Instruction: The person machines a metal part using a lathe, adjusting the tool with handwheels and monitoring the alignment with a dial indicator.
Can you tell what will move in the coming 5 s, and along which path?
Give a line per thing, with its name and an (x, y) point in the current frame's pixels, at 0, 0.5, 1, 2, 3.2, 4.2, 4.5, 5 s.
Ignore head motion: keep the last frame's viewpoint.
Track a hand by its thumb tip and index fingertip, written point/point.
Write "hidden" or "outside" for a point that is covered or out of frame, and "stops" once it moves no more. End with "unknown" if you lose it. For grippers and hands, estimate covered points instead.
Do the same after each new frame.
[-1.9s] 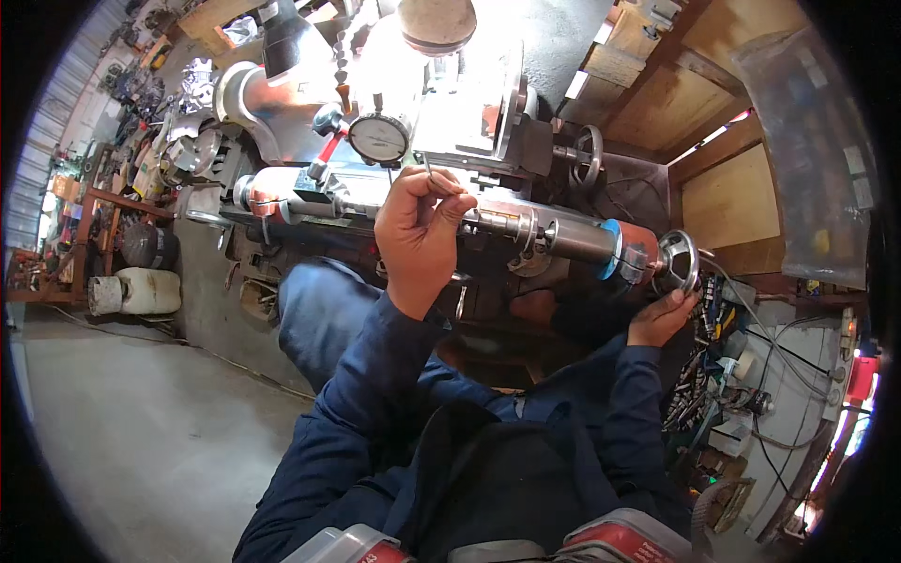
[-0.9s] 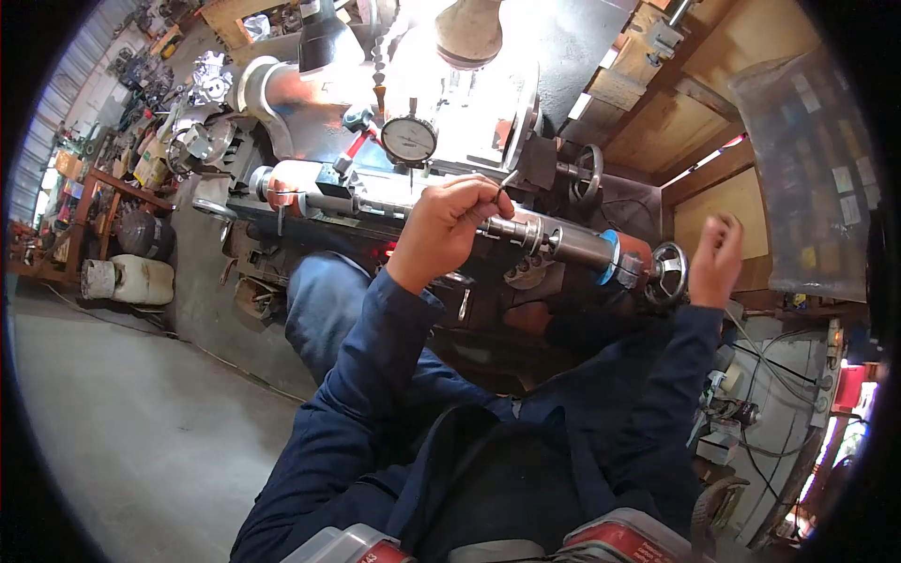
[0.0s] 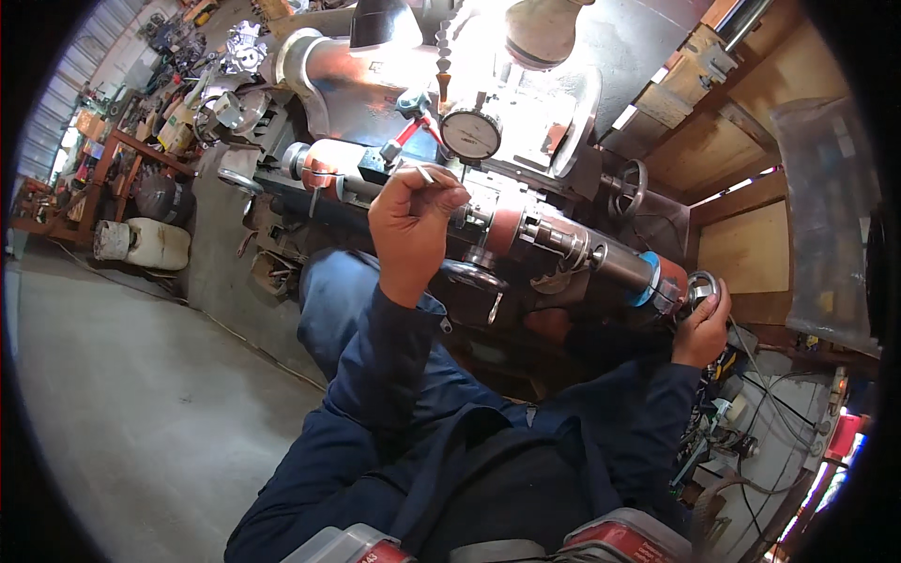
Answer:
thin metal hex key: (425, 176) (470, 212) (477, 203) (426, 155) (467, 188) (479, 194) (399, 170) (400, 162)
left hand: (460, 193)/(446, 186) (467, 196)/(468, 196) (470, 194)/(470, 192) (467, 187)/(447, 181) (473, 191)/(486, 188) (472, 186)/(477, 189) (428, 167)/(425, 158) (391, 157)/(397, 144)
right hand: (714, 293)/(722, 279) (713, 297)/(724, 282) (748, 264)/(764, 258) (691, 325)/(700, 320) (683, 321)/(692, 320) (719, 309)/(724, 293) (698, 289)/(702, 280) (706, 330)/(707, 322)

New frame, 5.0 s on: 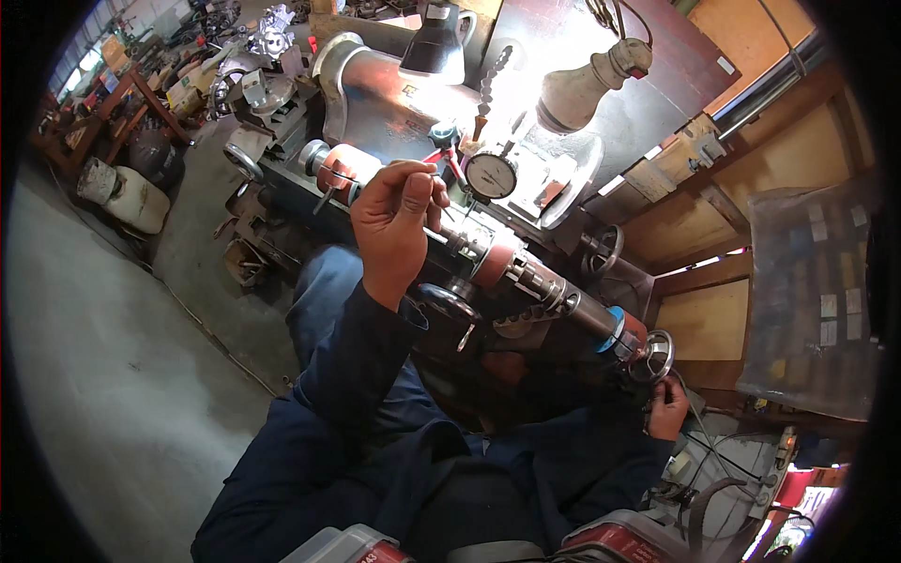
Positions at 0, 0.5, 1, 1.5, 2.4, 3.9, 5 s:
thin metal hex key: (429, 183) (453, 187) (484, 216) (504, 218) (412, 189) (484, 213) (427, 208)
left hand: (424, 177)/(429, 167) (440, 181)/(450, 185) (474, 205)/(466, 210) (504, 218)/(503, 214) (411, 203)/(412, 188) (478, 208)/(470, 212) (413, 195)/(421, 186)
right hand: (658, 385)/(659, 378) (665, 358)/(678, 344) (659, 365)/(677, 352) (658, 365)/(676, 351) (675, 346)/(670, 340) (653, 375)/(657, 368) (655, 352)/(658, 343)

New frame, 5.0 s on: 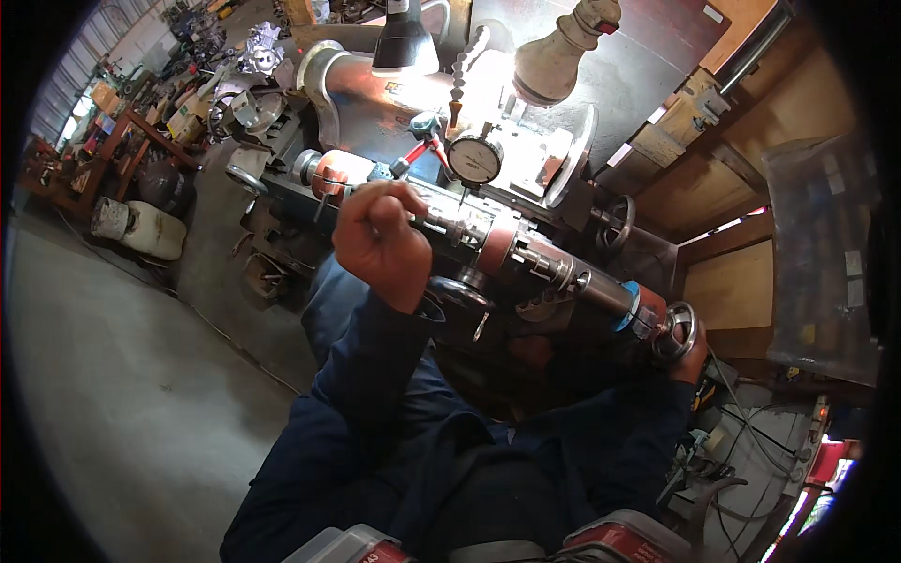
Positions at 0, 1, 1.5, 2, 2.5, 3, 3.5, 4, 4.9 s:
thin metal hex key: (403, 205) (370, 180) (370, 178) (375, 176) (383, 172) (388, 169) (461, 219) (466, 226) (465, 213)
left hand: (385, 195)/(394, 184) (359, 187)/(365, 178) (364, 185)/(369, 180) (364, 184)/(370, 179) (374, 180)/(373, 172) (386, 178)/(385, 172) (462, 225)/(458, 221) (471, 235)/(462, 237) (462, 234)/(461, 231)
right hand: (678, 324)/(680, 314) (688, 315)/(684, 310) (670, 327)/(667, 327) (691, 353)/(685, 348) (700, 310)/(691, 311) (675, 321)/(672, 320) (686, 334)/(678, 333) stops

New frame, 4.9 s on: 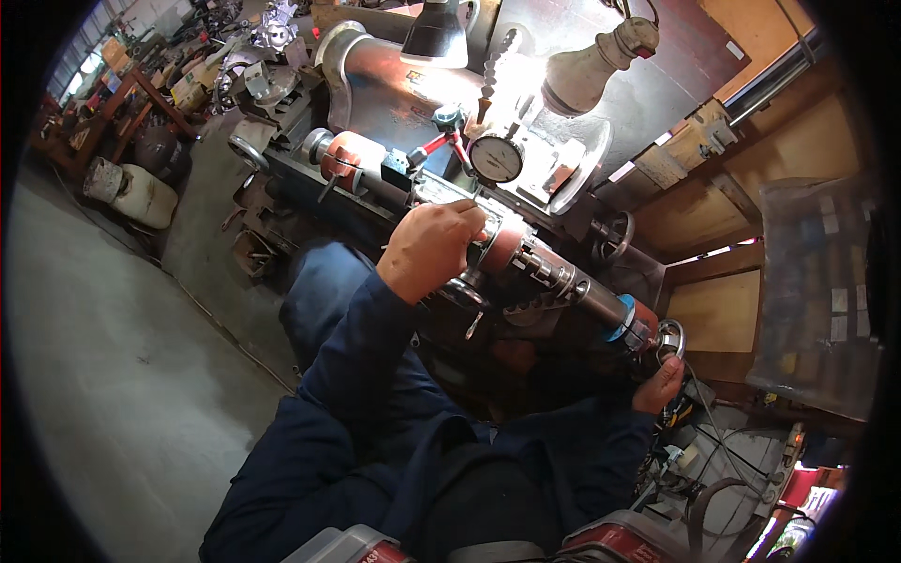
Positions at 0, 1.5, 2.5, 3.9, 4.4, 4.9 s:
thin metal hex key: (479, 210) (414, 174) (411, 176) (412, 174) (428, 183) (573, 357)
left hand: (473, 230)/(473, 227) (411, 183)/(406, 179) (401, 183)/(403, 177) (406, 180)/(402, 177) (426, 190)/(424, 186) (568, 354)/(570, 346)
right hand: (677, 359)/(668, 354) (694, 340)/(690, 336) (669, 335)/(664, 335) (669, 377)/(667, 369) (696, 353)/(689, 348) (577, 351)/(583, 327)

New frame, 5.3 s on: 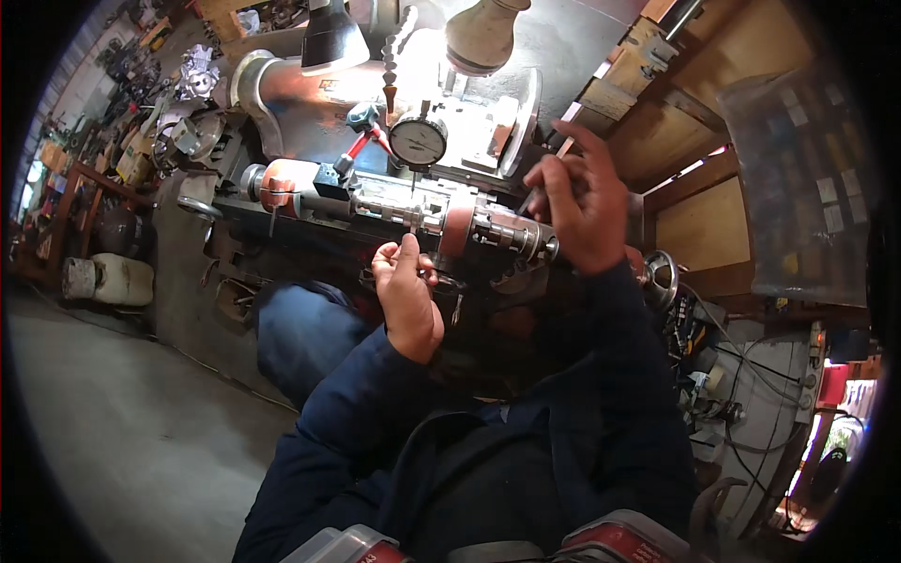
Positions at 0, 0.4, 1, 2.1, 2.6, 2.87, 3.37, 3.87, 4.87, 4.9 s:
thin metal hex key: (536, 189) (501, 187) (498, 185) (498, 158) hidden hidden hidden hidden (706, 211) (693, 208)
left hand: (406, 235)/(400, 234) (416, 226)/(409, 225) (361, 227)/(379, 229) (426, 231)/(419, 221) (430, 228)/(428, 224) (416, 223)/(420, 226) (424, 225)/(425, 225) stops
right hand: (552, 167)/(555, 130) (514, 156)/(509, 125) (523, 129)/(503, 140) (525, 122)/(523, 143) (682, 272)/(683, 256) (670, 266)/(665, 258) (664, 303)/(661, 292) (678, 303)/(672, 302) (696, 222)/(703, 211) (688, 215)/(692, 203)

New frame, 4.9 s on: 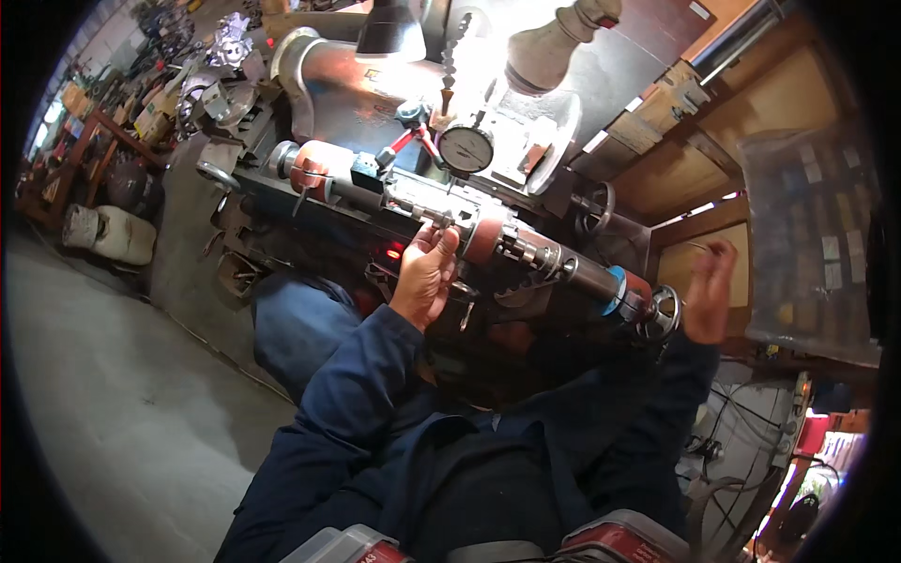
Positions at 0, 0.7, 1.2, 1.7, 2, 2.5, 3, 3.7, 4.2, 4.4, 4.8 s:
thin metal hex key: (700, 246) (517, 216) (516, 218) (512, 218) (518, 220) (651, 224) hidden hidden hidden hidden hidden
left hand: (450, 231)/(448, 229) (446, 228)/(447, 230) (446, 228)/(447, 229) (449, 228)/(447, 228) (448, 231)/(448, 229) (448, 229)/(449, 229) (437, 241)/(440, 241) (434, 242)/(429, 238) (437, 238)/(412, 225) (441, 218)/(410, 199) (437, 233)/(427, 225)
right hand: (695, 252)/(700, 241) (522, 219)/(519, 213) (525, 219)/(520, 216) (521, 217)/(520, 212) (519, 216)/(527, 213) (638, 217)/(644, 213) (661, 322)/(657, 312) (666, 340)/(667, 332) (686, 297)/(680, 296) (679, 291)/(670, 289) (651, 313)/(646, 309)

